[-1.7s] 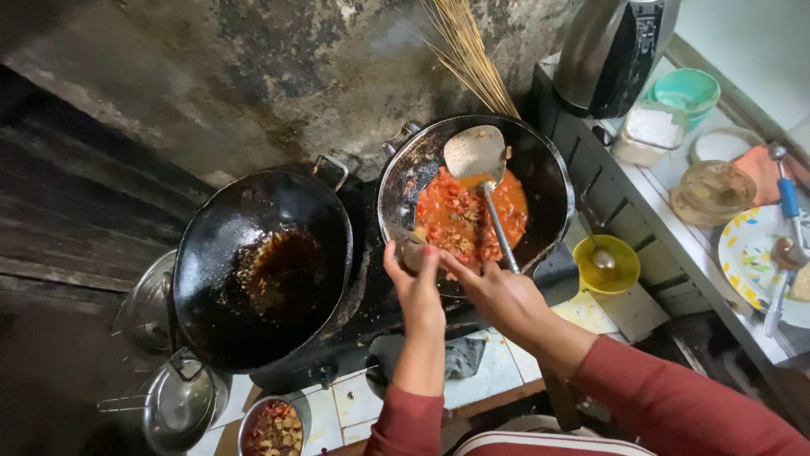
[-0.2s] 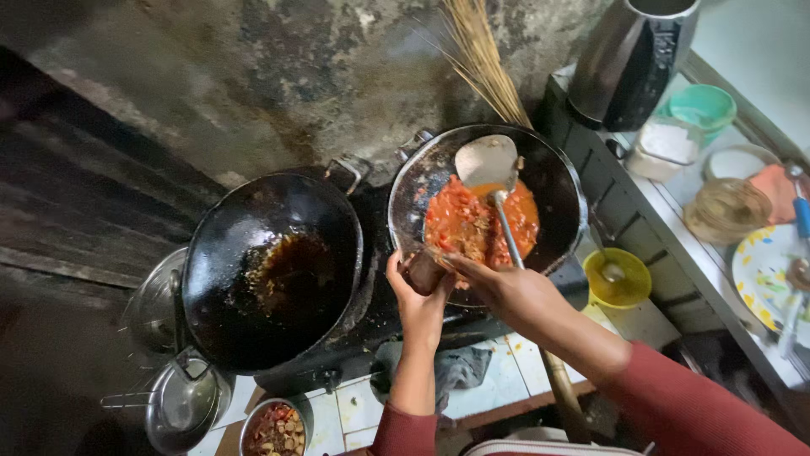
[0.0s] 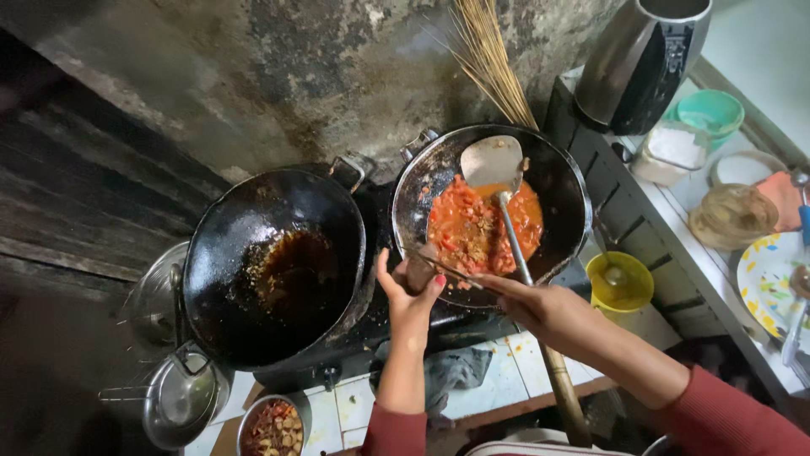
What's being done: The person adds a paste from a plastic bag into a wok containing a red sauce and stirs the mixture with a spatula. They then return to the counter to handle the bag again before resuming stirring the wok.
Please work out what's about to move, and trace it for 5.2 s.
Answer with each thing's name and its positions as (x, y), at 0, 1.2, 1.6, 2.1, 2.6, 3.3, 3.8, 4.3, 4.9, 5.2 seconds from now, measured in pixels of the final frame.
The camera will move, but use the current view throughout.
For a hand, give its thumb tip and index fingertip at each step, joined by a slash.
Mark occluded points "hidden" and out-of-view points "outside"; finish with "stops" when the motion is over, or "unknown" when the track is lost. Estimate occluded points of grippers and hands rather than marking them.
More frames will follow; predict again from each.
kitchen knife with brown handle: (458, 274) (460, 291) (451, 263) (453, 260) (454, 256) (466, 260) (475, 263) (443, 271) (433, 264) (451, 272)
brown block of paste: (419, 270) (431, 265) (435, 256) (449, 260) (434, 254) (444, 245) (418, 269) (420, 260) (422, 262) (426, 264)
left hand: (442, 279)/(391, 252) (400, 257)/(426, 251) (409, 242)/(422, 239) (444, 243)/(425, 239) (411, 245)/(412, 248) (447, 250)/(417, 248) (385, 254)/(409, 247) (394, 253)/(399, 248) (391, 253)/(406, 249) (397, 253)/(415, 246)
right hand: (501, 305)/(477, 268) (506, 335)/(480, 293) (485, 298)/(461, 262) (483, 260)/(474, 232) (501, 300)/(475, 263) (453, 269)/(457, 259) (489, 289)/(470, 248) (473, 302)/(458, 270) (472, 302)/(450, 267) (489, 306)/(467, 275)

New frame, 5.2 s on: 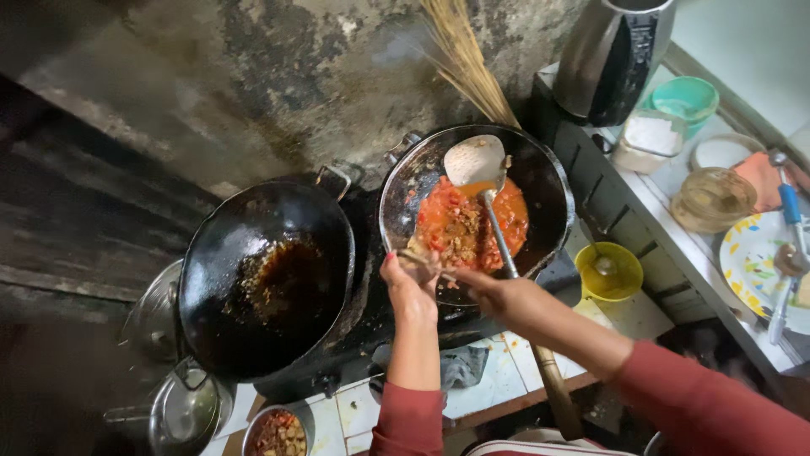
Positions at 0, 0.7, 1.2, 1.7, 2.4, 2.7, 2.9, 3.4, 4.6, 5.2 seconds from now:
kitchen knife with brown handle: (437, 269) (475, 201) (505, 191) (705, 321) outside hidden hidden hidden hidden hidden
brown block of paste: (416, 263) (374, 249) (397, 268) (509, 292) outside outside outside outside hidden outside
left hand: (387, 255)/(404, 247) (384, 243)/(361, 233) (384, 258)/(383, 243) (478, 269)/(513, 263) outside outside outside outside outside outside
right hand: (476, 301)/(454, 271) (509, 233)/(492, 204) (548, 248)/(538, 229) (649, 362)/(674, 339) outside outside outside outside unknown

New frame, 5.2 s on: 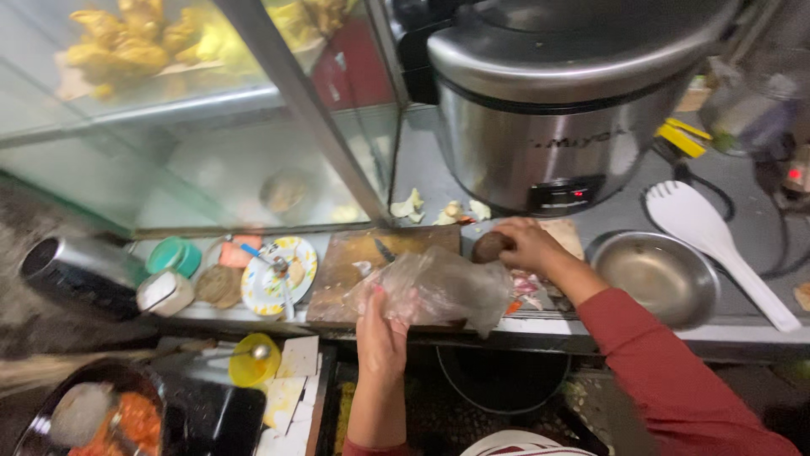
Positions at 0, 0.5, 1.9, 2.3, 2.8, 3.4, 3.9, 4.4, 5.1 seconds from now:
brown block of paste: (491, 247) (488, 253) (503, 301) (515, 301) (535, 293) (546, 298) (536, 354) (517, 322) (530, 302)
clear plastic bag: (437, 289) (432, 294) (500, 262) (498, 291) (488, 287) (491, 298) (505, 290) (500, 276) (527, 287)
left hand: (380, 286)/(385, 270) (370, 312)/(367, 278) (464, 283)/(461, 261) (499, 317)/(486, 281) (462, 301)/(455, 274) (455, 305)/(435, 266) (482, 296)/(469, 262) (482, 304)/(477, 277) (501, 297)/(491, 273)
right hand: (503, 258)/(493, 230) (502, 267)/(479, 240) (510, 330)/(492, 288) (522, 319)/(503, 287) (545, 310)/(523, 277) (555, 318)/(538, 287) (583, 379)/(511, 337) (517, 340)/(512, 307) (526, 312)/(522, 294)

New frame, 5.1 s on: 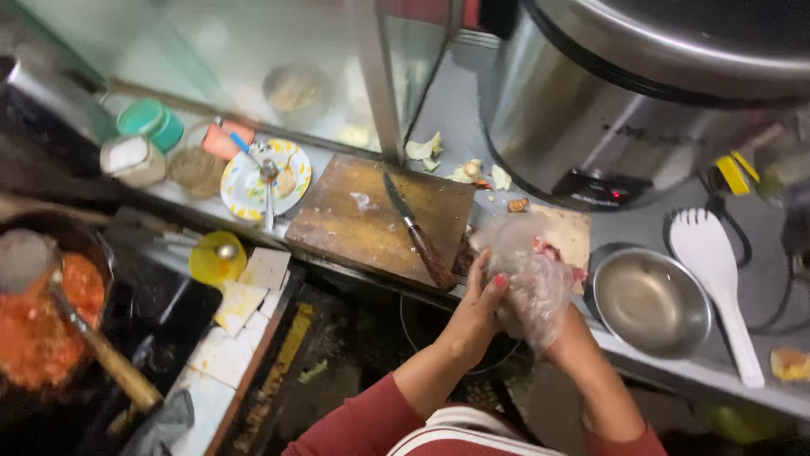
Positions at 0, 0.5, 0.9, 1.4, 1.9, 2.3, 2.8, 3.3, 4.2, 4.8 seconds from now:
brown block of paste: (521, 291) (398, 328) (276, 433) outside outside hidden hidden hidden hidden hidden
clear plastic bag: (525, 276) (403, 312) (273, 420) outside outside (281, 436) (273, 360) hidden hidden hidden
left hand: (501, 281)/(495, 252) (376, 328)/(389, 288) (233, 414)/(276, 374) outside outside outside outside outside (759, 369)/(766, 318) (696, 312)/(715, 256)
right hand: (515, 300)/(515, 281) (431, 285)/(422, 227) outside outside outside (271, 435)/(277, 421) (266, 372)/(271, 356) outside (706, 320)/(712, 305) (677, 306)/(673, 305)

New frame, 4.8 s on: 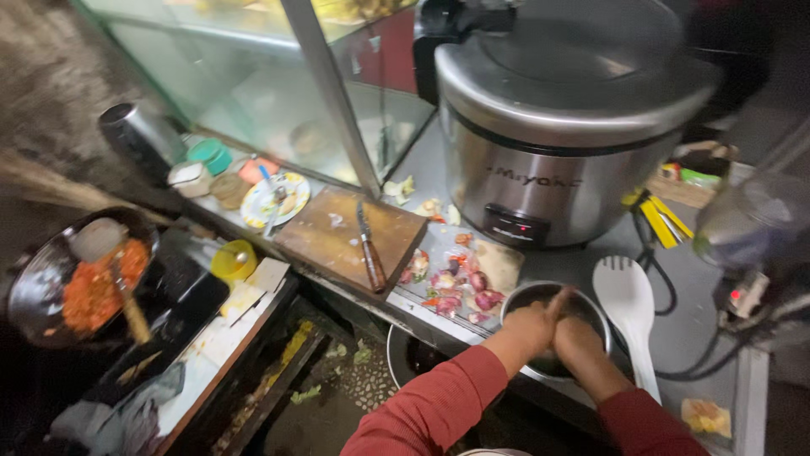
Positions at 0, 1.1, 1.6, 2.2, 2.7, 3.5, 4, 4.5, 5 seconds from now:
long metal spatula with wooden handle: (120, 281) (120, 281) (99, 261) (127, 232) (111, 230) (149, 219) (140, 198) (132, 244) (120, 236)
left hand: (549, 327)/(565, 281) (252, 364)/(249, 322) (118, 388)/(91, 375) (105, 343)/(73, 336) (110, 333)/(74, 336) (114, 315)/(80, 313) (100, 321)/(64, 320) (94, 312)/(56, 306) (74, 299)/(35, 293)
right hand: (554, 330)/(557, 332) (297, 335)/(302, 322) (169, 281)/(172, 269) (200, 238)/(193, 222) (204, 224)/(183, 215) (238, 206)/(216, 199) (224, 200)/(212, 187) (184, 236)/(194, 238) (207, 244)/(202, 230)

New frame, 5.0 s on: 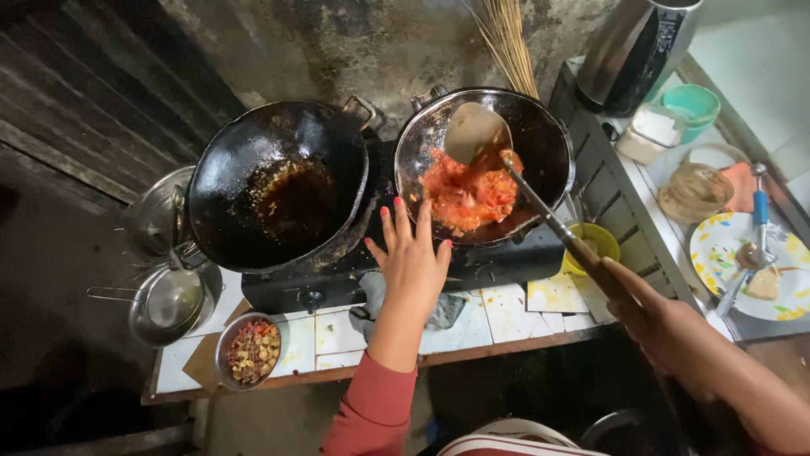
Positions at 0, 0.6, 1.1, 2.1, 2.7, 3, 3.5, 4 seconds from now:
long metal spatula with wooden handle: (551, 220) (556, 234) (539, 225) (571, 193) (558, 201) (608, 203) (615, 197) (532, 206)
left hand: (450, 245)/(426, 202) (450, 247)/(428, 206) (453, 248)/(431, 208) (453, 249)/(429, 211) (449, 245)/(425, 207) (454, 244)/(432, 205) (457, 250)/(435, 209) (450, 274)/(424, 229)
right hand: (617, 315)/(613, 273) (630, 310)/(617, 263) (592, 288)/(584, 253) (624, 274)/(628, 237) (681, 266)/(629, 229) (715, 265)/(671, 228) (719, 287)/(685, 243) (605, 286)/(611, 246)

